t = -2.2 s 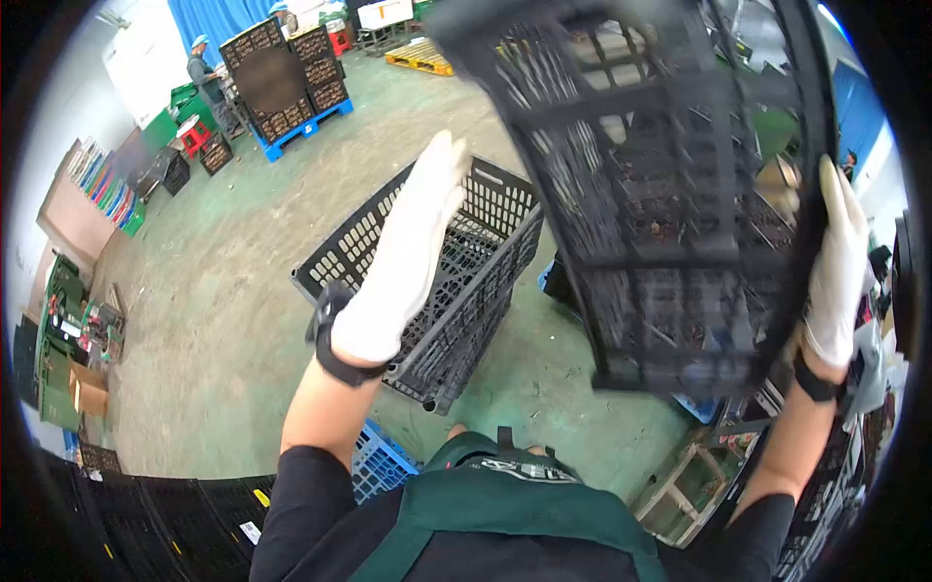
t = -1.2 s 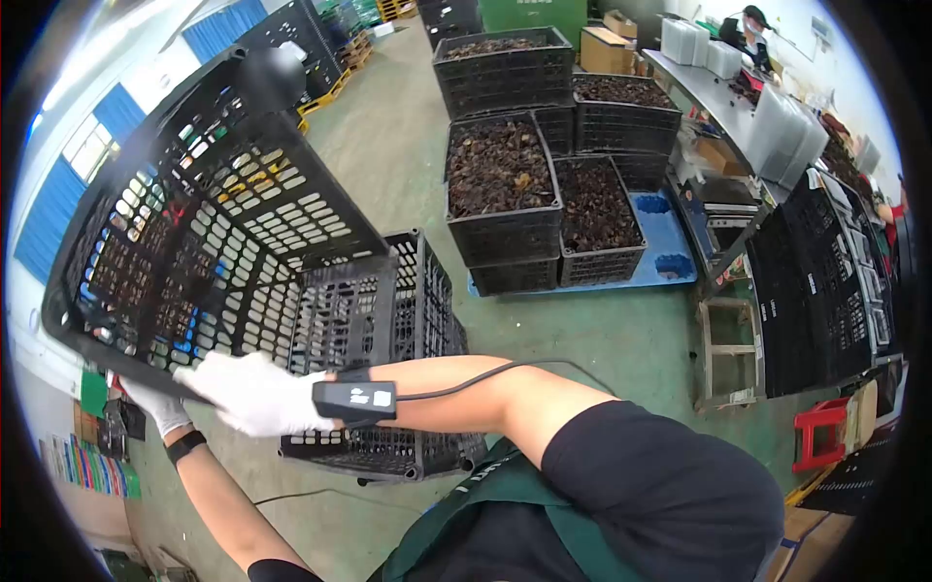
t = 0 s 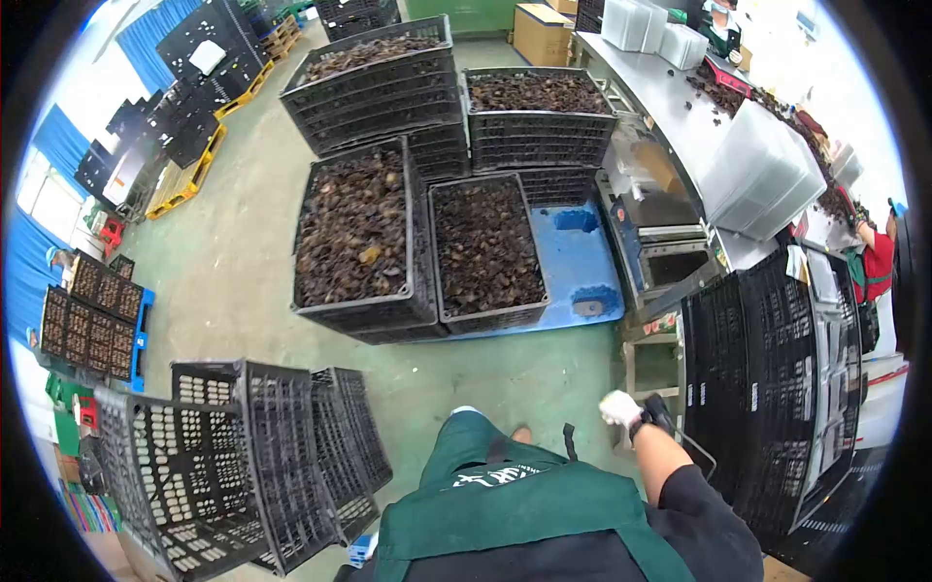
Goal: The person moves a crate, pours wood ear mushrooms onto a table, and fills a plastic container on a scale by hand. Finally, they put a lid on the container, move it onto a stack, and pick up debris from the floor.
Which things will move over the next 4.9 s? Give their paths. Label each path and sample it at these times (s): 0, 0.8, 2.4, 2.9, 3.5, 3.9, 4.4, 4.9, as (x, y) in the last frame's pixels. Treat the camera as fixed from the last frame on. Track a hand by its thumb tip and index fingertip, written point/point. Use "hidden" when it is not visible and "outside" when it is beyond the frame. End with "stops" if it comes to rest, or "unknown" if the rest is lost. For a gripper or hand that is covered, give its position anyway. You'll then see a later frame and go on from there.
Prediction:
black plastic mushroom crate: (486, 252) (481, 248) hidden (517, 130) (563, 72) (589, 81) (592, 71) (665, 69)
left hand: (377, 517)/(372, 511) (483, 322)/(489, 332) unknown
right hand: (603, 414)/(608, 419) (508, 187)/(505, 183) unknown

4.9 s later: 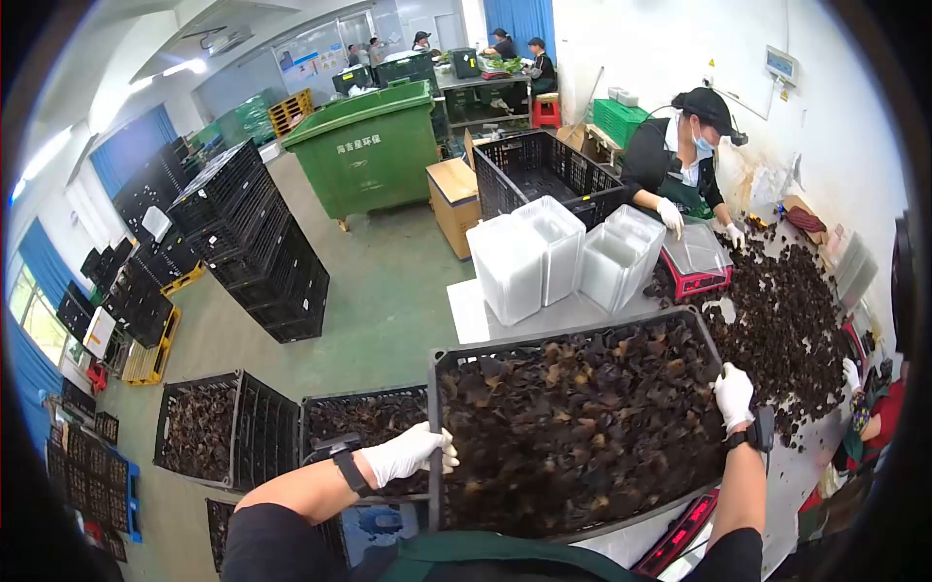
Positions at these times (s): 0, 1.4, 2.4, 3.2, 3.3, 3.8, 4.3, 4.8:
black plastic mushroom crate: (580, 425) (663, 419) (790, 323) (752, 370) (735, 381) (726, 405) (826, 323) (825, 321)
left hand: (448, 443)/(449, 439) (538, 444)/(542, 441) (768, 338)/(767, 320) (680, 405)/(687, 394) (648, 425)/(659, 414) (686, 416)/(695, 397) (833, 296)/(851, 263) (831, 221)/(831, 196)
right hand: (717, 374)/(722, 376) (558, 540)/(564, 532) (786, 377)/(792, 372) (701, 455)/(715, 464) (673, 482)/(686, 490) (715, 488)/(734, 504) (882, 281)/(885, 286) (840, 402)/(848, 397)

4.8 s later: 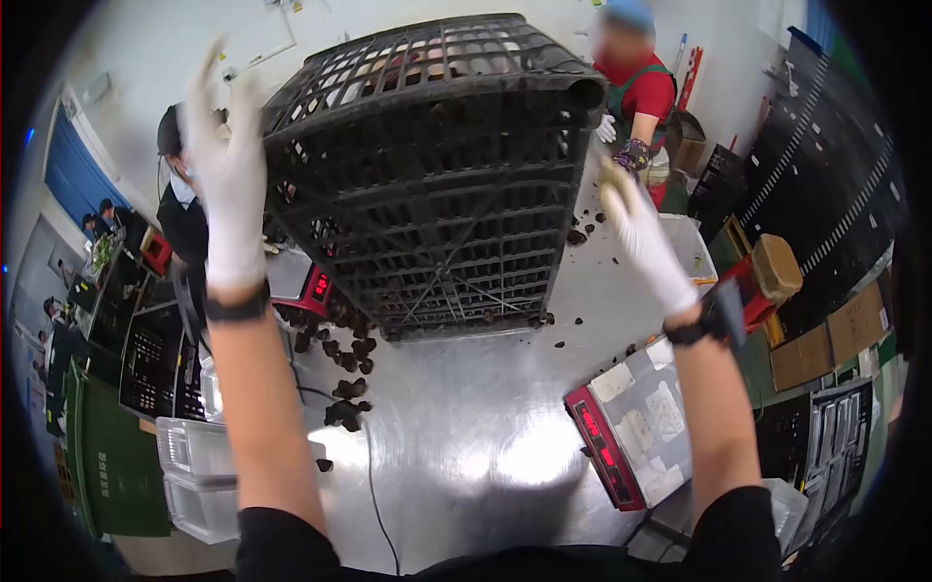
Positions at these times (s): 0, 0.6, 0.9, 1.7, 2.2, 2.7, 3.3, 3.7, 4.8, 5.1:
black plastic mushroom crate: (434, 182) (437, 192) (441, 190) (454, 180) (461, 174) (465, 156) (543, 218) (563, 203) (470, 521) outside
left hand: (252, 81)/(233, 53) (378, 237)/(323, 213) (360, 136)/(340, 135) unknown
right hand: (599, 192)/(602, 166) (532, 224)/(566, 205) (505, 113)/(537, 105) unknown

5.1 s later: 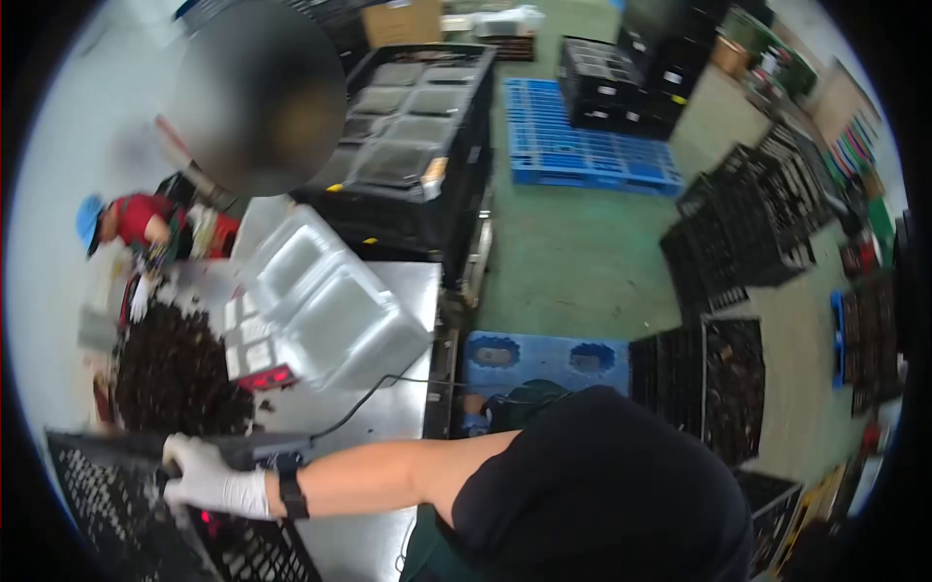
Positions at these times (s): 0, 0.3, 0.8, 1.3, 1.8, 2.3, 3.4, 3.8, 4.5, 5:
black plastic mushroom crate: (167, 517) (102, 440) (742, 200) (797, 187) (844, 149) (819, 172) (818, 209) stops
left hand: (242, 508)/(229, 502) (257, 461)/(243, 450) (414, 305)/(400, 294) (725, 185)/(724, 157) (824, 159)/(821, 147) (823, 197)/(811, 192) (665, 264)/(655, 262) (717, 363)/(709, 361) (636, 521)/(626, 520) (748, 505)/(741, 502)
right hand: (176, 490)/(176, 463) (208, 565)/(186, 493) (888, 264)/(893, 235) (894, 251)/(893, 236) unknown

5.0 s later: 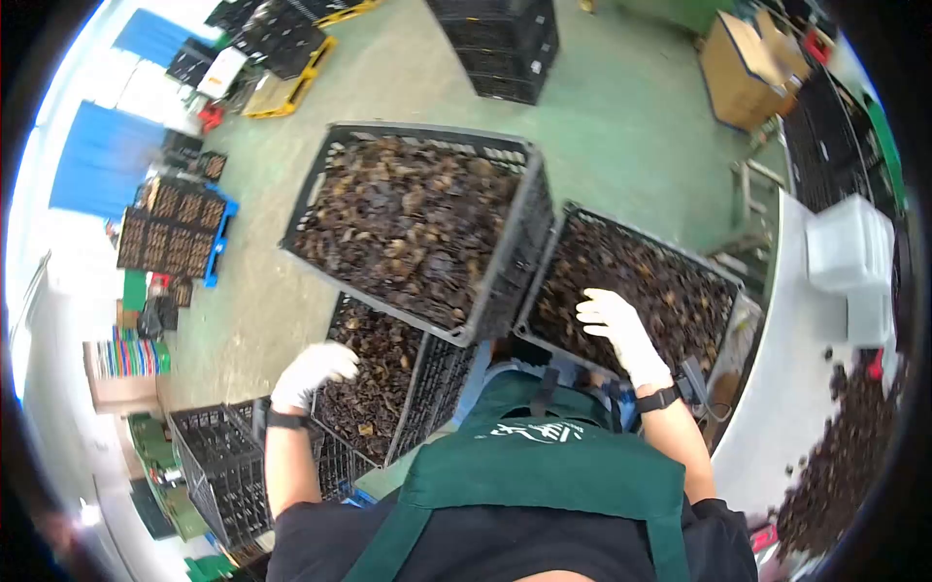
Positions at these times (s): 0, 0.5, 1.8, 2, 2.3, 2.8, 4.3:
black plastic mushroom crate: (415, 228) (414, 228) (434, 270) (439, 281) (457, 347) (598, 426) (850, 448)
left hand: (343, 358)/(354, 361) (315, 185)/(316, 188) unknown
right hand: (604, 303)/(590, 294) (510, 242)/(517, 241) unknown

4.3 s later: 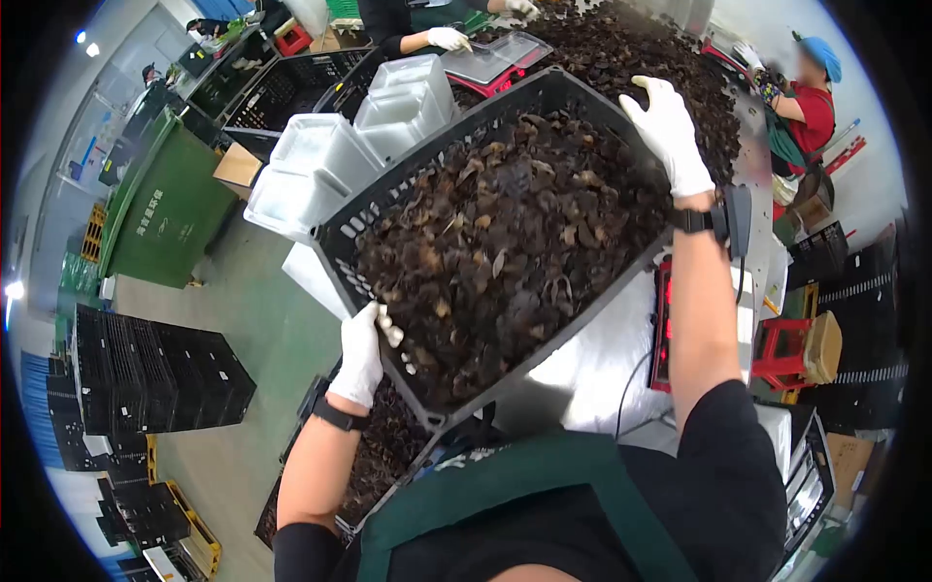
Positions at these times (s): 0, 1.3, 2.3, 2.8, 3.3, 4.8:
handful of wood ear mushroom pieces: hidden hidden (379, 262) (466, 304) (382, 323) (381, 334)
left hand: (372, 300)/(384, 309) (414, 218)/(413, 206) (361, 233)/(397, 217) (435, 270)/(483, 282) (401, 312)/(401, 300) (395, 321)/(399, 309)
right hand: (619, 100)/(633, 83) (405, 398)/(412, 376) (585, 183)/(580, 171) (487, 298)/(482, 276) (521, 247)/(495, 234) (505, 209)/(493, 198)

